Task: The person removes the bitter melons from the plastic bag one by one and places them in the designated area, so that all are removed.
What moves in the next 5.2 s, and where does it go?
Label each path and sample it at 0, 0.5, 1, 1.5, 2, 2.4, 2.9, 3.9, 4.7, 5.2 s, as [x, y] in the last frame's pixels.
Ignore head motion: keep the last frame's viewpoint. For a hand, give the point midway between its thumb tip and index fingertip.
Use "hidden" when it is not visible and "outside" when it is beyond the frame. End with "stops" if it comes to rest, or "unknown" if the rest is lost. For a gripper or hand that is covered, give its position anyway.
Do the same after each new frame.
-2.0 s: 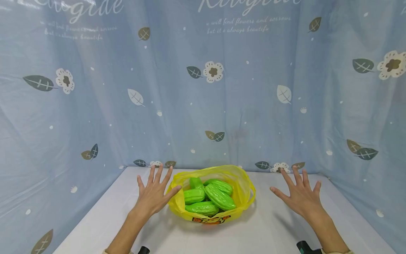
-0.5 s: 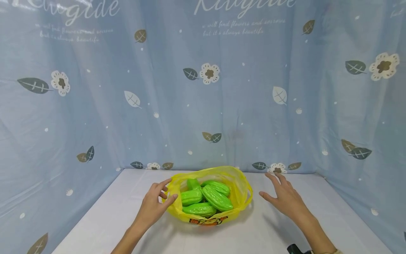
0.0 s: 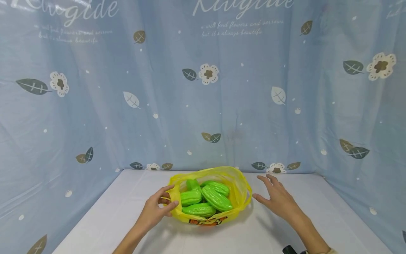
right hand: [256, 188] [248, 188] [238, 186] [228, 189] [218, 191] [214, 192] [211, 195] [208, 200] [209, 200] [211, 197]

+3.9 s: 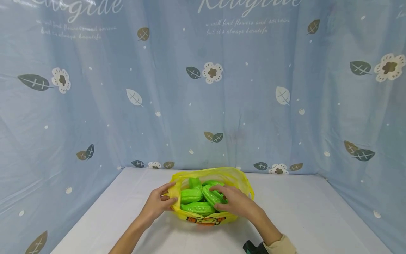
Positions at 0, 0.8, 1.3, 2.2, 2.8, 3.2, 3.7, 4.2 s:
green bitter melon: [216, 198] [216, 198] [217, 196] [226, 190] [244, 179] [253, 176] [259, 176] [260, 178]
left hand: [174, 192] [175, 193] [174, 193] [170, 199] stops
right hand: [211, 201] [211, 200] [214, 198] [224, 192] [244, 180] [253, 176] [259, 175] [260, 177]

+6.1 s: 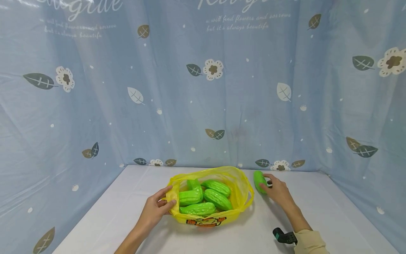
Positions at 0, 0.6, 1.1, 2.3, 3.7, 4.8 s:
right hand: [262, 181] [260, 178] [254, 175] [235, 181] [218, 192] [215, 201]

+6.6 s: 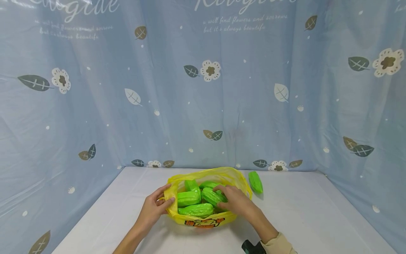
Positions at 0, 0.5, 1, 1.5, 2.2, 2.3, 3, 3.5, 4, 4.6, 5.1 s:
green bitter melon: [214, 198] [214, 194] [216, 190] [223, 184] [231, 179] [232, 178] [242, 174] [246, 173] [253, 173] [261, 175] [268, 179]
right hand: [214, 200] [214, 198] [217, 192] [222, 188] [232, 181] [233, 180] [243, 176] [247, 175] [254, 173] [263, 174] [270, 178]

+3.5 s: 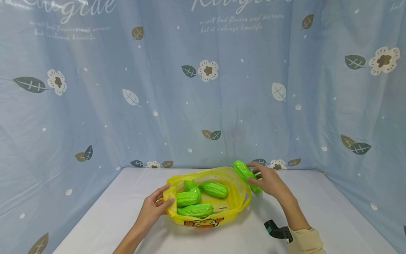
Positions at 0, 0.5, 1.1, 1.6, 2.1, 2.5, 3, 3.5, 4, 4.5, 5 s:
green bitter melon: [245, 172] [251, 173] [260, 174] [266, 178] [267, 183] stops
right hand: [246, 174] [252, 173] [262, 174] [269, 177] [270, 182] [270, 183] [271, 183] [272, 181] [268, 177] [253, 175] [235, 181]

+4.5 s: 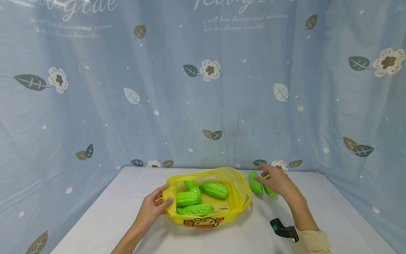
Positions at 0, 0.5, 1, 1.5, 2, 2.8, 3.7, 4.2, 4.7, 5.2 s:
right hand: [254, 176] [236, 181] [228, 185] [221, 188] [215, 191] [210, 192] [209, 193] [209, 193] [210, 193] [214, 191]

